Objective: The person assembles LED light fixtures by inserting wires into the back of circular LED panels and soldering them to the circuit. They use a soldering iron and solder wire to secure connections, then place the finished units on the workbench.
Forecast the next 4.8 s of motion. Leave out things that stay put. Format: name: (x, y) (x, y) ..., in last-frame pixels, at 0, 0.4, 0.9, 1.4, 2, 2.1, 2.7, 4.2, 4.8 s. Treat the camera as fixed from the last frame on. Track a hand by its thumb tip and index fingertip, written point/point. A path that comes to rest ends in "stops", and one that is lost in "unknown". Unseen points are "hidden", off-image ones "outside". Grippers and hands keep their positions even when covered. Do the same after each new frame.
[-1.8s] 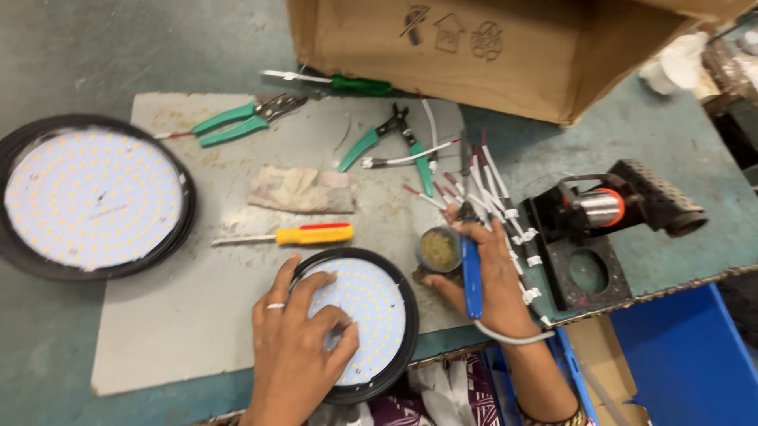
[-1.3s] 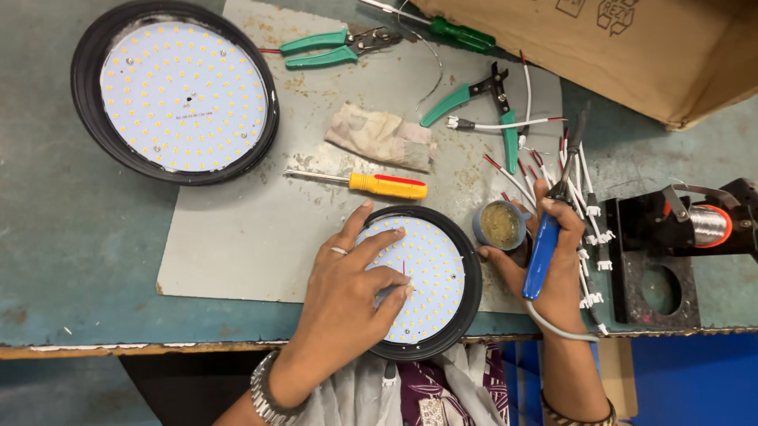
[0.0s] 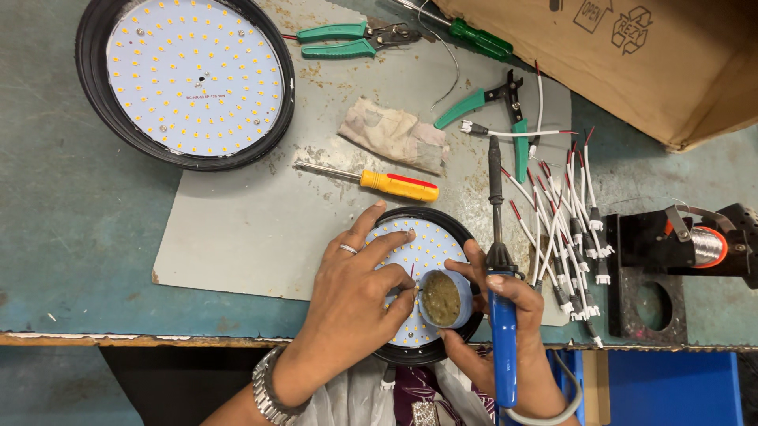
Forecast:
blue-handled soldering iron: (500, 272) (517, 267) (594, 238) (561, 344) (542, 336) (542, 337) (543, 332) (693, 308) (724, 401)
small blue cup of flux: (444, 298) (455, 294) (519, 242) (529, 258) stops
left hand: (410, 292)/(401, 289) (407, 292)/(399, 291) (401, 286)/(392, 291) (402, 285)/(392, 290) (403, 285)/(391, 290) (402, 285)/(391, 290) (402, 285)/(392, 290) (384, 363)/(390, 338) (538, 158)/(537, 160)
right hand: (440, 329)/(490, 285) (450, 326)/(506, 282) (512, 272)/(585, 250) (581, 349)/(572, 341) (538, 328)/(534, 314) (536, 328)/(535, 315) (541, 319)/(538, 310) (720, 302)/(702, 303) outside/(730, 419)

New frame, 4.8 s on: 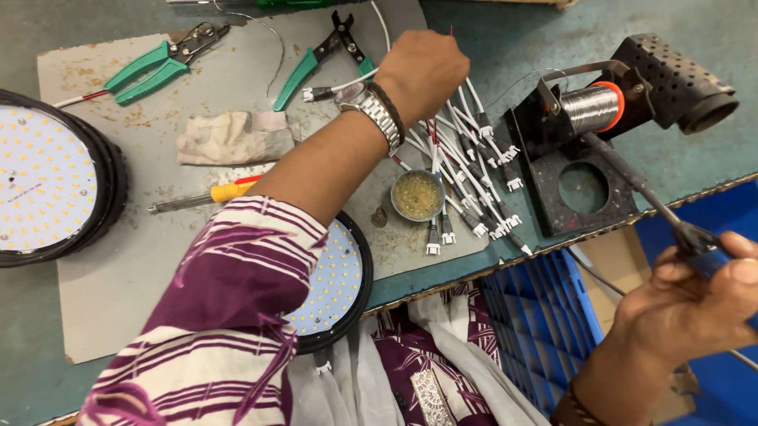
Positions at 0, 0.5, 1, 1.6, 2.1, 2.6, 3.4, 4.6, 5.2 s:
blue-handled soldering iron: (701, 248) (680, 251) (574, 271) (529, 261) (537, 231) (348, 219) (460, 224) (400, 214) (385, 222)
small blue cup of flux: (417, 196) (417, 196) (417, 196) (417, 196) (417, 196) (417, 196) (417, 196) (362, 258) (351, 266)
round LED panel in black housing: (298, 279) (298, 279) (298, 279) (309, 270) (302, 269) (297, 270) (307, 280) (313, 275) (315, 273)
left hand: (433, 77)/(435, 79) (400, 75)/(381, 79) (306, 306)/(298, 277) (294, 327)/(285, 311) (237, 240)/(243, 209) (298, 290)/(295, 260) (321, 290)/(315, 284) (316, 285)/(312, 280) (318, 283)/(313, 276)
right hand: (740, 272)/(713, 265) (715, 278)/(685, 256) (600, 266)/(602, 256) (521, 246)/(512, 237) (560, 231)/(558, 218) (342, 253)/(336, 227) (427, 258)/(444, 239) (379, 287)/(383, 235) (372, 290)/(369, 249)

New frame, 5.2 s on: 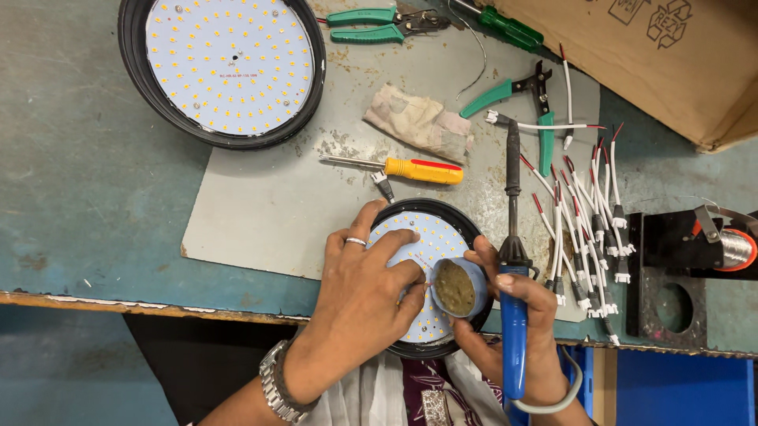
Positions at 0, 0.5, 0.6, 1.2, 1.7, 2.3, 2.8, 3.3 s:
blue-handled soldering iron: (513, 265) (513, 269) (525, 269) (629, 243) (557, 328) (541, 321) (545, 318) (559, 321)
small blue cup of flux: (457, 288) (456, 293) (465, 290) (547, 243) stops
left hand: (420, 289)/(415, 280) (417, 286)/(412, 281) (415, 285)/(409, 282) (407, 281)/(399, 281) stops
right hand: (455, 316)/(500, 285) (454, 321)/(501, 290) (462, 318)/(517, 284) (557, 259)/(623, 246) (570, 322)/(564, 308) (539, 309)/(534, 297) (544, 306)/(538, 294) (561, 310)/(557, 297)

